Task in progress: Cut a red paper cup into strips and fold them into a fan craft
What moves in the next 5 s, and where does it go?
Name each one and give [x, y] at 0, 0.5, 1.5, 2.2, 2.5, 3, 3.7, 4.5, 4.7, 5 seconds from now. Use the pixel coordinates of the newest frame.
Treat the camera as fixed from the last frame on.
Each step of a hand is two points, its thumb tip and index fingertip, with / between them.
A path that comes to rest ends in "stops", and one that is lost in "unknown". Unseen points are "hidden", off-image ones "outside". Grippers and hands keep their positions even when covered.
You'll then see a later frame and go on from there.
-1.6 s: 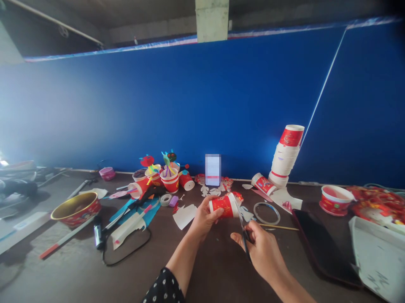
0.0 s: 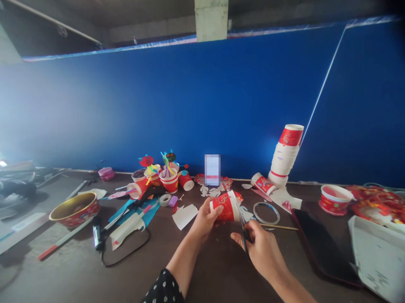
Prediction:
red paper cup: [225, 207] [225, 207] [228, 210] [226, 209] [226, 209] [229, 212] [227, 213] [222, 211] [224, 215] [227, 220]
black-handled scissors: [244, 230] [244, 230] [245, 230] [245, 231] [246, 231] [247, 231] [247, 232] [250, 224] stops
left hand: [224, 204]/[220, 201] [223, 205]/[220, 201] [228, 209]/[223, 201] [227, 210]/[222, 200] [226, 209]/[221, 199] [229, 213]/[225, 203] [228, 212]/[224, 202] [210, 196]/[218, 200] [214, 199]/[222, 206] [218, 204]/[224, 208]
right hand: [234, 233]/[243, 235] [234, 232]/[243, 237] [236, 231]/[245, 234] [235, 231]/[245, 235] [235, 232]/[245, 237] [236, 230]/[246, 234] [236, 230]/[245, 236] [240, 227]/[242, 222] [239, 228]/[240, 226] [240, 226]/[244, 231]

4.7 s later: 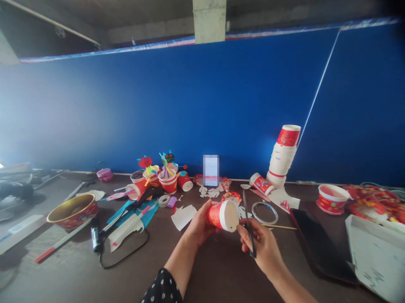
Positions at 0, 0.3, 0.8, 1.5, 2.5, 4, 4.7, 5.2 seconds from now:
red paper cup: [223, 215] [226, 220] [220, 206] [221, 203] [223, 205] [225, 211] [232, 212] [207, 203]
black-handled scissors: [248, 224] [250, 224] [247, 227] [244, 226] [245, 225] [254, 222] [253, 224] [234, 244]
left hand: [212, 199]/[221, 206] [217, 204]/[223, 208] [214, 206]/[213, 197] [217, 209]/[212, 197] [220, 212]/[216, 199] [220, 210]/[219, 200] [226, 208]/[230, 202] [203, 194]/[204, 191]
right hand: [238, 228]/[239, 226] [239, 226]/[242, 231] [238, 232]/[242, 231] [235, 235]/[242, 235] [236, 233]/[243, 232] [242, 224]/[243, 220] [240, 226]/[242, 234] [224, 255]/[235, 248]

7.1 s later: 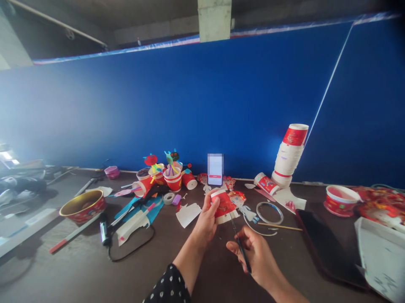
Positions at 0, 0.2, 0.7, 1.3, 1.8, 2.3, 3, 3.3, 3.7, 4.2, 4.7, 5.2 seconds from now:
red paper cup: [224, 206] [225, 207] [228, 211] [231, 212] [231, 213] [230, 214] [229, 213] [228, 213] [230, 212] [219, 203] [223, 204] [224, 204]
black-handled scissors: [239, 240] [238, 240] [240, 236] [242, 234] [241, 232] [243, 232] [243, 232] [243, 232] [244, 230] [238, 239] stops
left hand: [220, 197]/[216, 188] [221, 198]/[219, 192] [227, 200]/[224, 196] [230, 202]/[226, 198] [231, 202]/[226, 199] [231, 203]/[227, 199] [230, 204]/[228, 201] [230, 204]/[228, 201] [228, 202]/[227, 193] [215, 194]/[217, 192] [220, 197]/[221, 193] [222, 196]/[221, 192]
right hand: [226, 243]/[237, 244] [227, 242]/[236, 242] [228, 239]/[237, 240] [229, 236]/[239, 237] [230, 234]/[245, 233] [231, 234]/[243, 230] [232, 232]/[246, 230] [233, 234]/[247, 233] [234, 231]/[247, 232] [231, 241]/[240, 238] [228, 240]/[241, 235] [228, 239]/[243, 235]

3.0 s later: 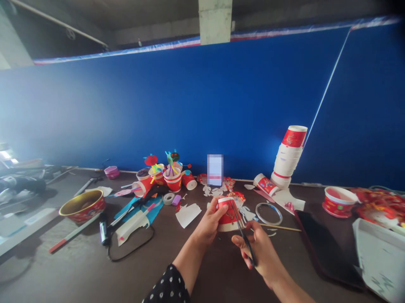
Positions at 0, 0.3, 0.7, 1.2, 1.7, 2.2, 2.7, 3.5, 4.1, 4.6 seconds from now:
red paper cup: [228, 214] [228, 214] [229, 212] [219, 203] [222, 204] [223, 205] [224, 205] [227, 209] [230, 212] [231, 213]
black-handled scissors: [242, 232] [242, 232] [243, 231] [238, 240] [238, 240] [238, 238] [238, 238] [240, 235] [241, 233] [242, 232]
left hand: [230, 204]/[227, 201] [229, 204]/[227, 202] [228, 202]/[226, 194] [215, 195]/[217, 192] [220, 197]/[220, 193] [221, 197]/[221, 192] [221, 196]/[215, 187] [226, 199]/[222, 192] [230, 202]/[226, 196] [230, 203]/[227, 197]
right hand: [231, 233]/[245, 231] [232, 234]/[246, 233] [233, 231]/[246, 232] [230, 241]/[240, 238] [228, 240]/[241, 235] [227, 239]/[242, 235] [229, 239]/[242, 236] [230, 235]/[244, 235] [232, 232]/[243, 231] [232, 233]/[242, 230]

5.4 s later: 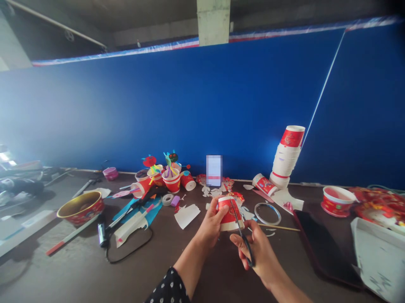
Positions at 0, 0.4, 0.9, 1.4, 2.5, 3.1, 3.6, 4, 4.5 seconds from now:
red paper cup: [230, 214] [230, 214] [225, 209] [219, 204] [222, 206] [225, 209] [226, 210] stops
black-handled scissors: [241, 232] [241, 232] [241, 235] [236, 243] [237, 239] [238, 237] [239, 235] stops
left hand: [229, 204]/[227, 197] [229, 204]/[226, 197] [223, 200]/[219, 190] [215, 195]/[216, 191] [219, 196]/[213, 188] [223, 198]/[218, 190] [224, 200]/[221, 192] [227, 201]/[223, 194] [227, 201]/[223, 195]
right hand: [231, 233]/[240, 231] [231, 233]/[239, 231] [232, 233]/[237, 227] [224, 244]/[234, 230] [226, 238]/[236, 230] stops

